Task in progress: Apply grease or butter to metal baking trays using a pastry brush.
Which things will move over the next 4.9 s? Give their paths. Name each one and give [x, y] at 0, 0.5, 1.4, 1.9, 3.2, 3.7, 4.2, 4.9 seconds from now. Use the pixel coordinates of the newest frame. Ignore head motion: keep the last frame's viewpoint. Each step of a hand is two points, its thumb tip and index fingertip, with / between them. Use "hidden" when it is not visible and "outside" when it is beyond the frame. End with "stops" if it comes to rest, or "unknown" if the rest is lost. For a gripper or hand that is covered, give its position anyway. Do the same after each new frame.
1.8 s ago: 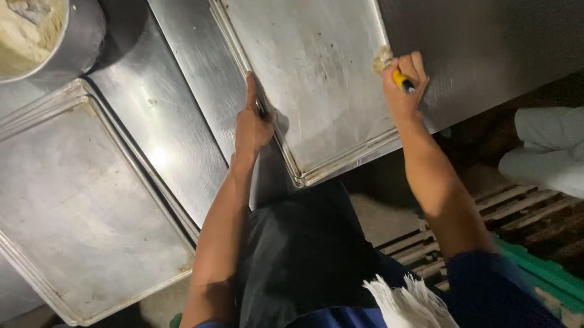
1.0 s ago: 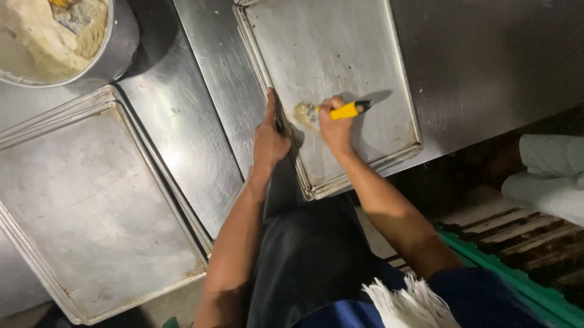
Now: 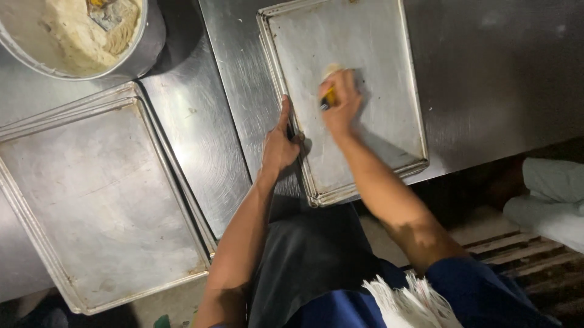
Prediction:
yellow-handled pastry brush: [330, 89] [349, 63] [290, 45] outside [442, 108] [199, 233] [205, 148] [89, 24]
metal baking tray: [345, 95] [345, 95] [345, 95] [345, 95] [351, 104] [83, 232] [108, 232] [108, 232]
left hand: [299, 139]/[281, 95] [299, 137]/[278, 97] [297, 137]/[280, 98] [298, 134]/[278, 91] [299, 136]/[291, 143] [24, 298]/[31, 306] [83, 140]/[59, 130] [95, 78]/[89, 82]
right hand: [328, 82]/[330, 81] [346, 52]/[346, 54] [282, 33]/[286, 40] outside [441, 95]/[439, 93] [180, 240]/[183, 244] [197, 139]/[190, 144] [67, 24]/[88, 19]

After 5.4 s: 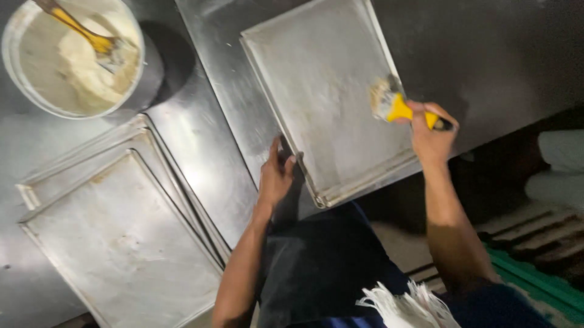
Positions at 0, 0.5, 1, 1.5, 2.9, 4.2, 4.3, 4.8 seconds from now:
yellow-handled pastry brush: [407, 110] [419, 145] [324, 180] [398, 101] [372, 51] [351, 42] [331, 53] [298, 59]
left hand: [292, 158]/[277, 135] [296, 149]/[277, 122] [291, 147]/[275, 121] [292, 150]/[272, 123] [292, 160]/[267, 126] stops
right hand: [416, 105]/[409, 105] [422, 140]/[424, 146] [318, 170]/[324, 176] [400, 91]/[402, 97] [374, 39]/[376, 40] [350, 39]/[352, 30] [327, 52]/[329, 44] [291, 48]/[293, 53]

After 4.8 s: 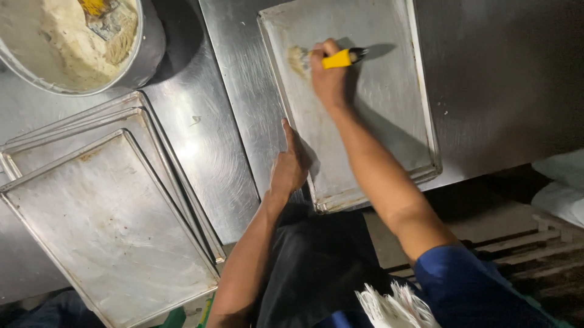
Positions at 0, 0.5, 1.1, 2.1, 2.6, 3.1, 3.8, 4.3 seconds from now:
yellow-handled pastry brush: [323, 60] [393, 6] [302, 37] [323, 19] [412, 102] [481, 158] [422, 114] [226, 56]
metal baking tray: [349, 93] [349, 93] [349, 93] [349, 93] [350, 93] [255, 98] [116, 232] [116, 232]
left hand: [302, 158]/[276, 124] [302, 154]/[279, 120] [301, 153]/[277, 119] [300, 154]/[275, 119] [295, 147]/[290, 138] [182, 194]/[168, 186] [27, 289]/[21, 286] [83, 102]/[62, 89]
right hand: [318, 46]/[319, 52] outside [295, 24]/[298, 33] [321, 21]/[322, 5] [417, 90]/[412, 87] [494, 144]/[482, 134] [429, 93]/[420, 94] [218, 41]/[217, 36]

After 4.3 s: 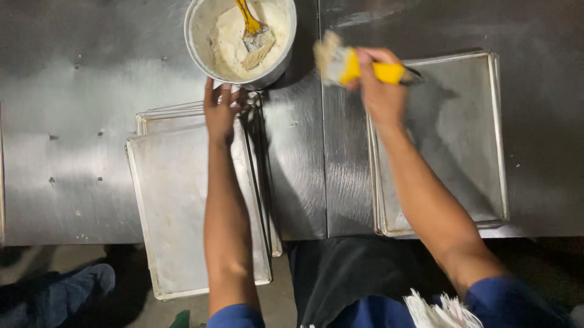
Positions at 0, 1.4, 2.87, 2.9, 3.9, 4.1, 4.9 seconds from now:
yellow-handled pastry brush: [361, 68] [523, 220] [506, 170] [504, 167] [478, 149] [497, 124] [419, 129]
left hand: [228, 88]/[213, 77] [381, 161]/[371, 130] [374, 158]/[365, 124] [374, 158]/[364, 124] [377, 161]/[366, 124] stops
right hand: [363, 55]/[358, 54] [527, 220]/[530, 215] [507, 161]/[508, 166] [507, 159]/[508, 164] [481, 139]/[480, 142] [499, 117]/[502, 120] [416, 120]/[416, 123]

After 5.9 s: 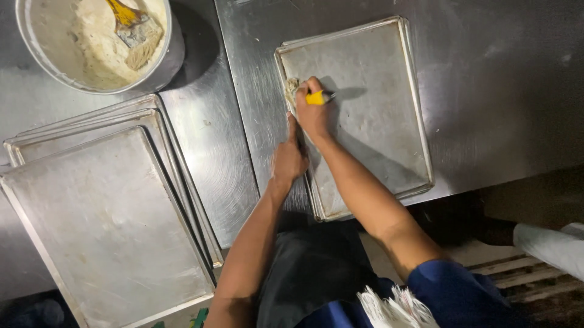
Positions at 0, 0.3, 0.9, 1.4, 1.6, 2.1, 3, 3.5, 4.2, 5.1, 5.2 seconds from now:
yellow-handled pastry brush: [307, 95] [324, 88] [399, 26] [282, 63] [355, 74] [444, 143] [390, 191] [196, 293] [80, 29] [388, 116] [418, 144]
metal baking tray: [354, 118] [354, 118] [354, 118] [354, 118] [354, 118] [360, 125] [282, 132] [81, 259] [137, 228] [112, 218] [112, 218]
left hand: [300, 149]/[285, 112] [303, 149]/[284, 111] [304, 149]/[282, 111] [304, 152]/[284, 115] [304, 151]/[291, 127] [319, 181]/[308, 168] [208, 195]/[212, 191] [8, 320]/[16, 317] [123, 320]/[142, 309] [166, 226]/[142, 218] [244, 185]/[236, 181]
right hand: [302, 83]/[307, 90] [318, 78]/[320, 86] [400, 17]/[405, 24] [280, 57]/[282, 53] [354, 65]/[350, 60] [443, 132]/[445, 130] [386, 180]/[379, 179] [179, 308]/[195, 305] [60, 18]/[78, 12] [396, 107]/[391, 108] [422, 137]/[422, 137]

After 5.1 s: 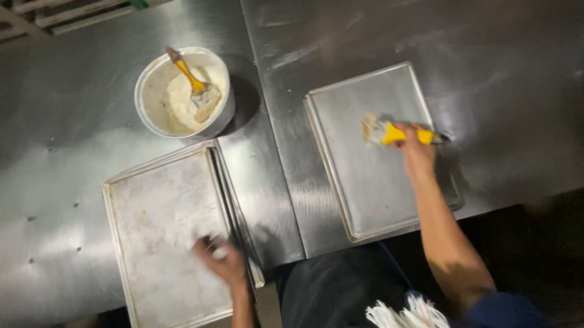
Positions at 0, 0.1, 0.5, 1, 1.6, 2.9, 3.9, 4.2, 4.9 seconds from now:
yellow-handled pastry brush: [399, 134] [433, 157] [473, 207] [451, 207] [360, 225] [368, 182] [423, 121] [382, 137] [384, 133]
left hand: [217, 237]/[199, 230] [280, 203]/[273, 202] [336, 176]/[326, 147] [339, 176]/[324, 147] [338, 175]/[322, 146] [332, 180]/[319, 145] [331, 178]/[317, 145] stops
right hand: [405, 126]/[401, 127] [435, 150]/[436, 151] [478, 201]/[476, 199] [452, 198]/[453, 206] [359, 215]/[364, 221] [365, 175]/[367, 175] [422, 116]/[424, 118] [380, 131]/[384, 131] [380, 127]/[377, 128]

